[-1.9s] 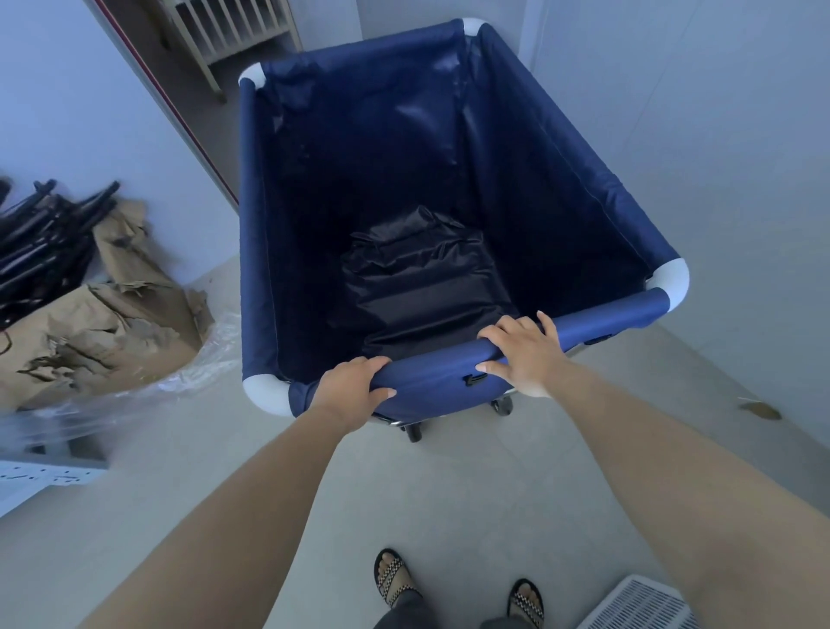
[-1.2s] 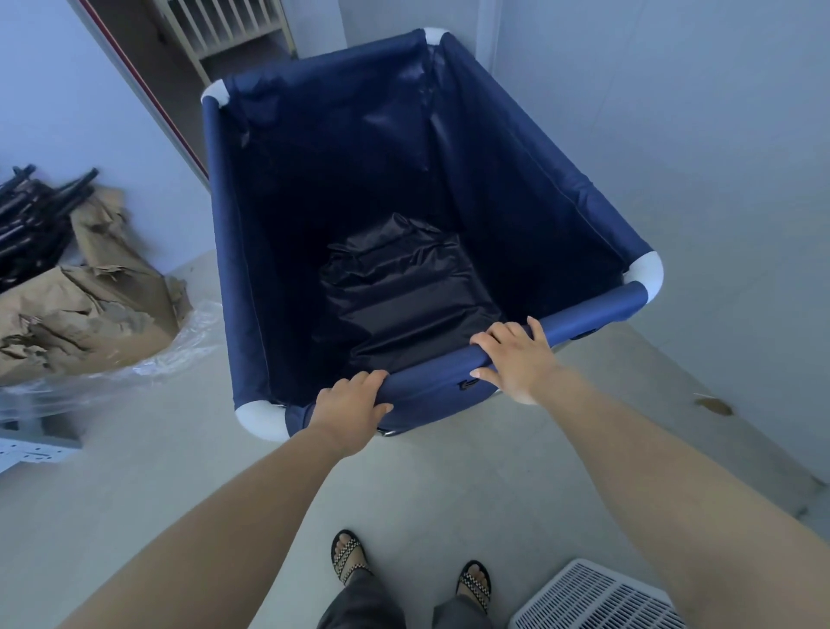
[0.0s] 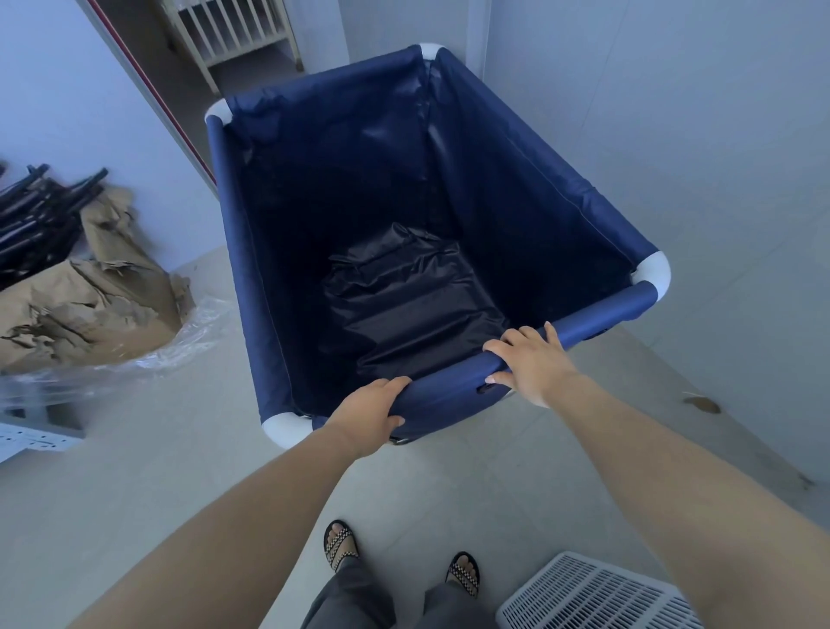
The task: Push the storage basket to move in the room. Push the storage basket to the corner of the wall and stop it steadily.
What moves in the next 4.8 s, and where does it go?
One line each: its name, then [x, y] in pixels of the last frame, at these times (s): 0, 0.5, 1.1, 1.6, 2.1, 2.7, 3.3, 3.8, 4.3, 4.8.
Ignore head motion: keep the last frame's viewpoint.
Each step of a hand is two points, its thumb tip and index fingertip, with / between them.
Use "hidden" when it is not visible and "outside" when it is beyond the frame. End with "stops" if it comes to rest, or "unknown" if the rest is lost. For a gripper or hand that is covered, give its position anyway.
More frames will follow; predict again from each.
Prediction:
navy blue wheeled storage basket: [402, 244] [408, 247] [405, 256] [405, 256] [405, 256] [383, 234] [383, 233] [400, 251] [423, 273] [438, 287]
left hand: [402, 411]/[409, 374] [422, 424]/[424, 380] [349, 370]/[357, 347] [219, 315]/[243, 297] [214, 258]/[239, 242] [230, 238]/[255, 232] [240, 245]/[262, 240] [259, 277]/[284, 271] [285, 306]/[308, 294] [291, 300]/[306, 287]
right hand: [486, 371]/[486, 345] [502, 381]/[498, 354] [403, 371]/[410, 348] [270, 325]/[290, 310] [234, 279]/[267, 274] [240, 277]/[269, 277] [251, 292]/[280, 293] [282, 335]/[311, 334] [319, 374]/[354, 367] [330, 374]/[361, 364]

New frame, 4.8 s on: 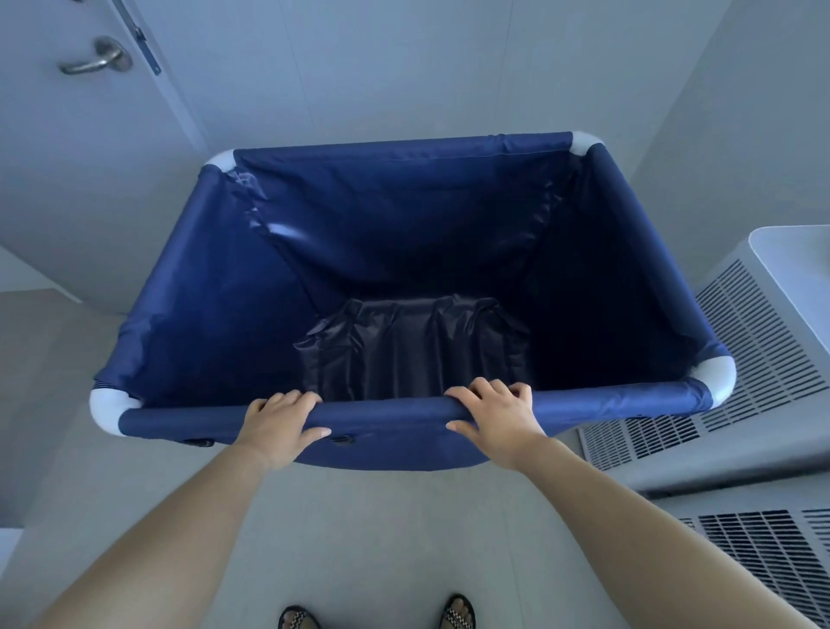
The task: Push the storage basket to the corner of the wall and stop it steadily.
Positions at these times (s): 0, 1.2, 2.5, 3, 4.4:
navy blue wheeled storage basket: [412, 296] [416, 264] [310, 261] [293, 255] [311, 200]
left hand: [329, 420]/[319, 402] [405, 376]/[396, 358] [161, 347]/[191, 329] [176, 303]/[206, 296] [209, 248]/[226, 244]
right hand: [447, 417]/[449, 389] [496, 354]/[507, 321] [178, 346]/[209, 337] [180, 327]/[210, 339] [198, 301]/[216, 313]

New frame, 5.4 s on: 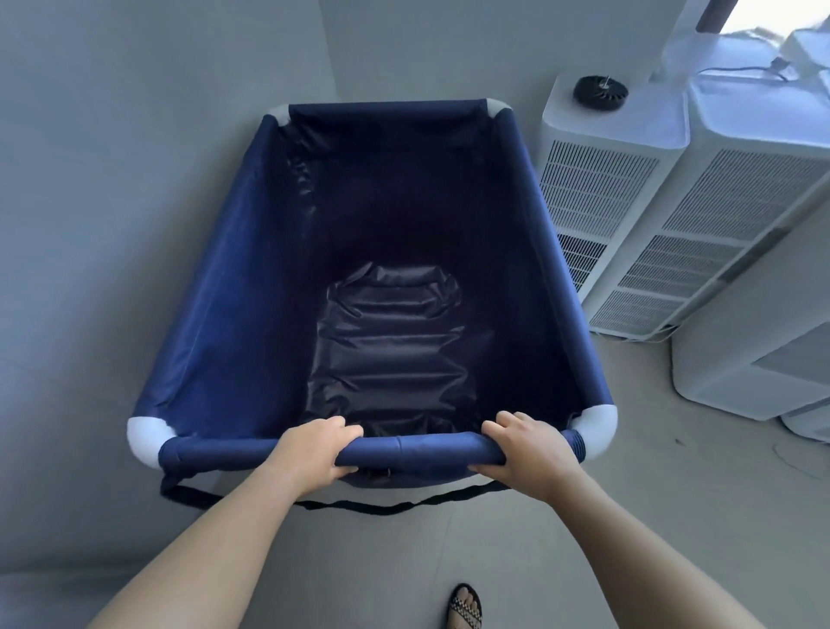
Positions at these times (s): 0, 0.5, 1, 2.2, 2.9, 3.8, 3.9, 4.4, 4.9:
navy blue wheeled storage basket: [386, 285] [384, 258] [337, 255] [292, 281] [293, 301] [246, 329] [243, 332] [247, 326] [245, 320]
left hand: [357, 461]/[351, 446] [345, 410]/[353, 401] [253, 400]/[265, 396] [237, 430]/[260, 406] [221, 454]/[244, 433] [151, 493]/[161, 468] [142, 493]/[158, 470] [139, 464]/[155, 445] [131, 467]/[148, 449]
right hand: [469, 463]/[490, 442] [463, 415]/[484, 402] [369, 430]/[393, 421] [310, 470]/[342, 440] [331, 505]/[348, 471] [261, 551]/[297, 509] [272, 548]/[301, 519] [261, 535]/[286, 518] [252, 536]/[281, 515]

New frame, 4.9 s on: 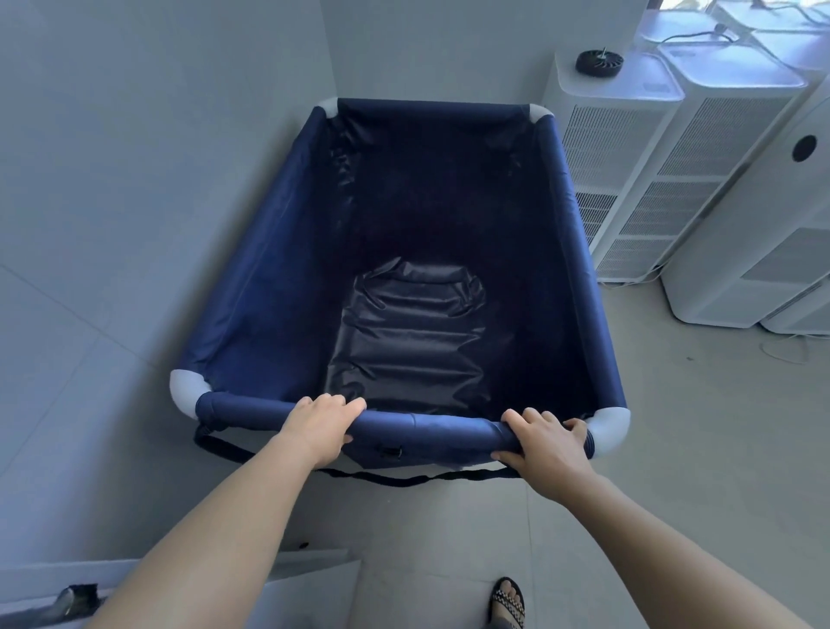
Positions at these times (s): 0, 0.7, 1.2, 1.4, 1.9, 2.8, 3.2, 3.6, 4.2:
navy blue wheeled storage basket: [418, 276] [414, 295] [393, 283] [391, 279] [390, 278] [407, 224] [399, 218] stops
left hand: [351, 423]/[357, 407] [346, 449]/[357, 439] [300, 433]/[322, 424] [301, 429]/[319, 417] [343, 427]/[341, 406] [355, 361]/[354, 349] [360, 350]/[365, 328] [361, 345]/[360, 321] [362, 338]/[360, 317]
right hand: [491, 448]/[505, 428] [496, 464]/[511, 447] [457, 454]/[473, 438] [448, 452]/[466, 435] [450, 444]/[476, 426] [451, 376]/[476, 359] [451, 361]/[469, 343] [452, 355]/[460, 333] [452, 348]/[461, 328]

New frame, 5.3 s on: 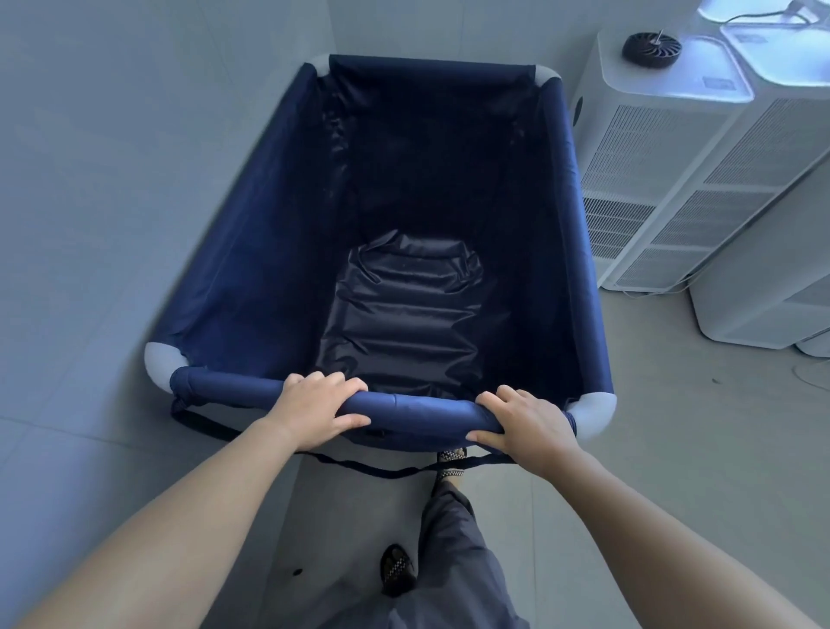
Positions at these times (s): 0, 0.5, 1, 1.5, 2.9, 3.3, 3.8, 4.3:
navy blue wheeled storage basket: [407, 253] [409, 248] [417, 235] [410, 233] [415, 248] [413, 251] [416, 247] [414, 239]
left hand: [368, 412]/[362, 389] [370, 405]/[365, 380] [373, 400]/[362, 384] [369, 374]/[352, 389] [359, 366]/[345, 389] [359, 368]/[343, 392] [360, 359]/[344, 382] [366, 350]/[360, 356]
right hand: [466, 431]/[478, 404] [467, 423]/[478, 398] [466, 423]/[484, 399] [476, 393]/[494, 407] [485, 383]/[501, 406] [484, 387]/[502, 410] [487, 378]/[503, 402] [478, 372]/[484, 373]

